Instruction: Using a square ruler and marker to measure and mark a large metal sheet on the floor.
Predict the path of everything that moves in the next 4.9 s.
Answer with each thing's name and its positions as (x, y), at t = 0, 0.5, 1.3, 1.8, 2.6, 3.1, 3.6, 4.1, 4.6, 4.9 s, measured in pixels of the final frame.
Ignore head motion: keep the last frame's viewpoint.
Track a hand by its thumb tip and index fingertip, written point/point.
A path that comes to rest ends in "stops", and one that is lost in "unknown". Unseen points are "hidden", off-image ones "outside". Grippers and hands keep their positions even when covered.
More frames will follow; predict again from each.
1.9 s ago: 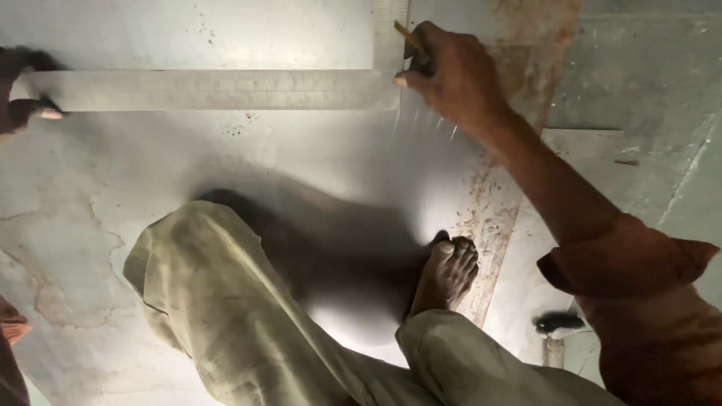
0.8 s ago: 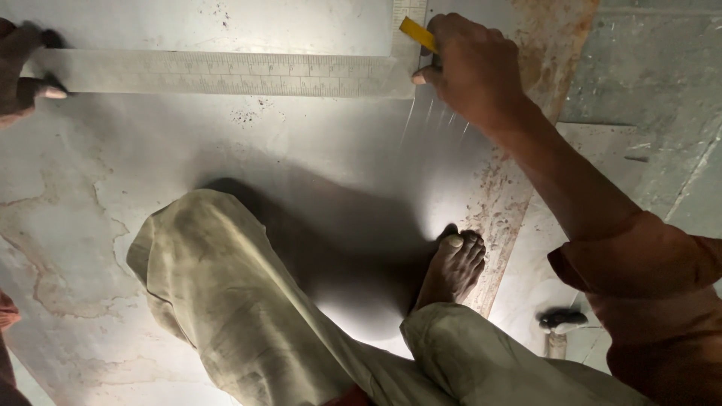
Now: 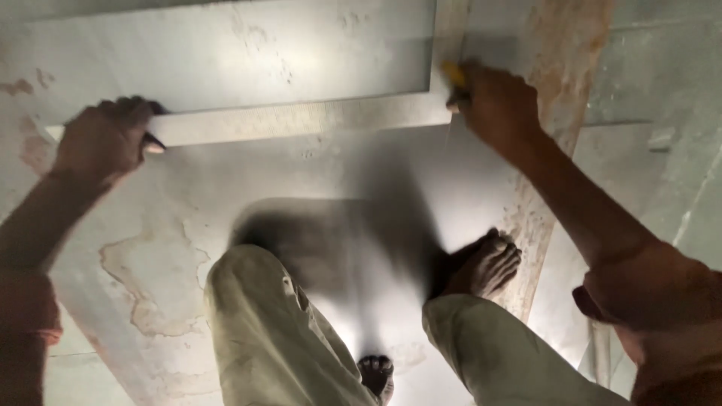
steel L-shaped square ruler: (310, 117) (323, 112) (321, 112) (329, 114) (327, 112) (328, 116) (329, 113) stops
yellow marker: (455, 77) (458, 57) (422, 139) (411, 233) (401, 262) (406, 141) (386, 228) (406, 139) (417, 163) (424, 138)
left hand: (154, 136)/(145, 116) (306, 131)/(322, 91) (310, 130)/(330, 90) (316, 126)/(336, 87) (312, 129)/(333, 92) (312, 131)/(334, 93) (315, 124)/(337, 87) (313, 130)/(334, 91) stops
right hand: (448, 103)/(463, 77) (455, 99)/(470, 72) (411, 144)/(420, 129) (416, 135)/(428, 120) (412, 129)/(421, 110) (395, 146)/(404, 133) (391, 203)/(399, 188) (397, 145)/(405, 132) (409, 146)/(414, 130) (415, 145)/(425, 133)

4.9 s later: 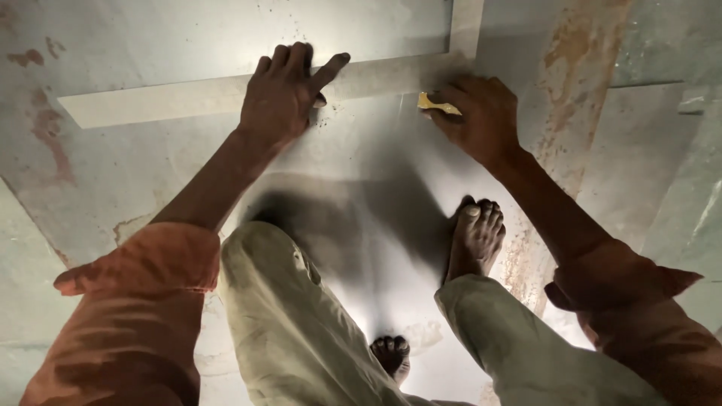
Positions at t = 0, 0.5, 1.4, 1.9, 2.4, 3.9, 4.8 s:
steel L-shaped square ruler: (343, 81) (339, 80) (339, 84) (342, 79) (340, 80) (351, 73) (434, 64)
yellow marker: (438, 105) (421, 210) (407, 107) (405, 104) (403, 208) (516, 133) (613, 63)
left hand: (321, 102)/(343, 56) (322, 96)/(344, 53) (322, 94)/(342, 55) (316, 91)/(341, 48) (319, 89)/(343, 51) (325, 93)/(346, 49) (334, 102)/(327, 50)
right hand: (428, 113)/(438, 99) (419, 168)/(426, 165) (393, 108)/(406, 93) (400, 109)/(404, 92) (392, 118)/(402, 115) (519, 137)/(513, 122) (613, 68)/(629, 51)

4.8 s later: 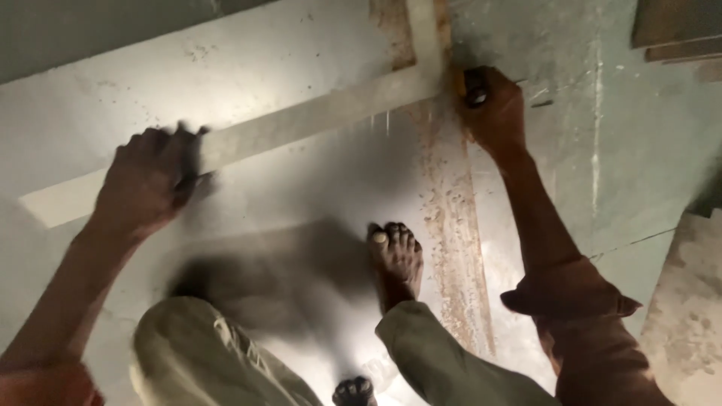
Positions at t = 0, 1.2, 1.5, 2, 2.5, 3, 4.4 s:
steel L-shaped square ruler: (293, 123) (333, 106) (319, 116) (313, 117) (322, 114) (314, 118) (302, 118)
yellow marker: (459, 88) (472, 104) (470, 106) (468, 110) (447, 148) (395, 159) (274, 161)
left hand: (205, 177)/(183, 132) (215, 162)/(227, 121) (223, 169)/(228, 127) (215, 167)/(225, 126) (212, 166)/(224, 122) (219, 165)/(224, 122) (213, 164)/(223, 118)
right hand: (460, 92)/(468, 76) (471, 95)/(475, 88) (465, 96)/(474, 85) (463, 103)/(469, 86) (443, 147)/(438, 131) (390, 156)/(385, 145) (271, 169)/(264, 154)

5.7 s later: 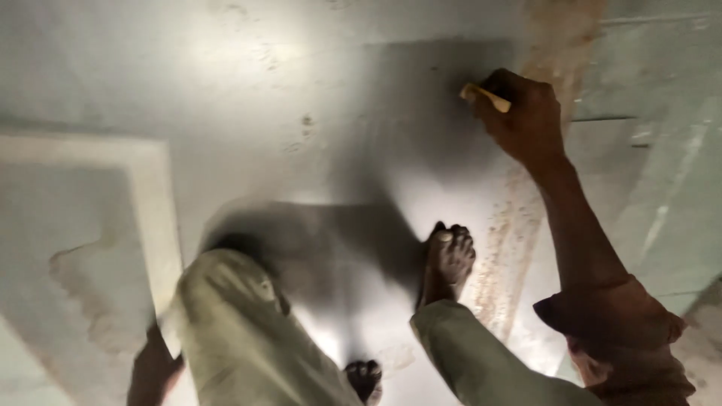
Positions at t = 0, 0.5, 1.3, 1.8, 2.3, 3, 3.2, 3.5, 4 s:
steel L-shaped square ruler: (151, 209) (152, 220) (153, 239) (156, 234) (158, 224) (157, 212) (157, 76) outside outside
yellow marker: (486, 98) (496, 111) (390, 116) (387, 115) (390, 107) (572, 320) (611, 255) (682, 135) outside
right hand: (466, 95)/(475, 96) (482, 107)/(489, 98) (380, 117)/(384, 107) (373, 116)/(381, 110) (383, 104)/(393, 101) (566, 317)/(568, 315) (558, 199)/(668, 166) outside outside

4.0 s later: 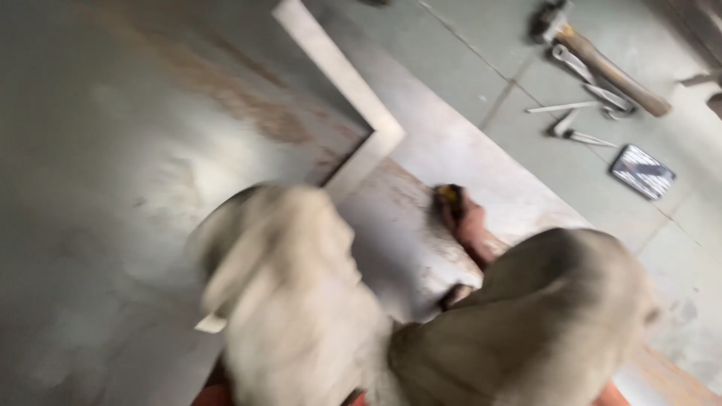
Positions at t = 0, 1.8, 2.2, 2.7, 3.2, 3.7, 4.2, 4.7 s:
steel L-shaped square ruler: (344, 183) (282, 212) (326, 247) (521, 279) (473, 340) (460, 334) (462, 332) (381, 303)
yellow marker: (451, 200) (565, 265) (564, 265) (557, 258) (530, 263) (525, 254) outside outside
left hand: (275, 266)/(255, 253) (306, 290)/(298, 290) (372, 319)/(329, 343) (517, 365)/(487, 361) (431, 394)/(408, 386) (425, 380)/(415, 359) (427, 387)/(416, 367) (374, 355)/(365, 335)
right hand: (440, 206)/(446, 195) (566, 268)/(565, 259) (564, 269)/(560, 261) (562, 261)/(555, 251) (528, 276)/(518, 255) (519, 269)/(519, 252) outside/(544, 404) outside

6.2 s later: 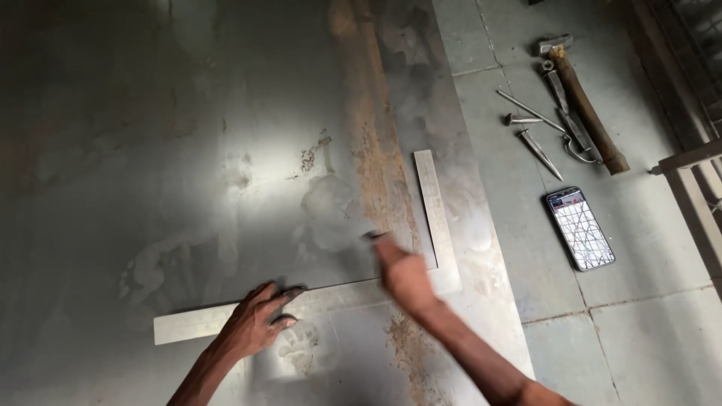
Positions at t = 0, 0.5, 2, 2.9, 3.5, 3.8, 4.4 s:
steel L-shaped square ruler: (350, 297) (348, 291) (338, 276) (343, 275) stops
yellow marker: hidden (472, 227) (483, 289) (445, 290) (425, 281) (433, 370) (425, 280)
left hand: (292, 323)/(291, 291) (286, 314)/(289, 284) (287, 306)/(295, 274) stops
right hand: (384, 255)/(373, 241) (451, 233)/(454, 218) (483, 294)/(479, 283) (450, 294)/(449, 282) (425, 288)/(431, 278) (439, 336)/(451, 343) (430, 286)/(431, 276)

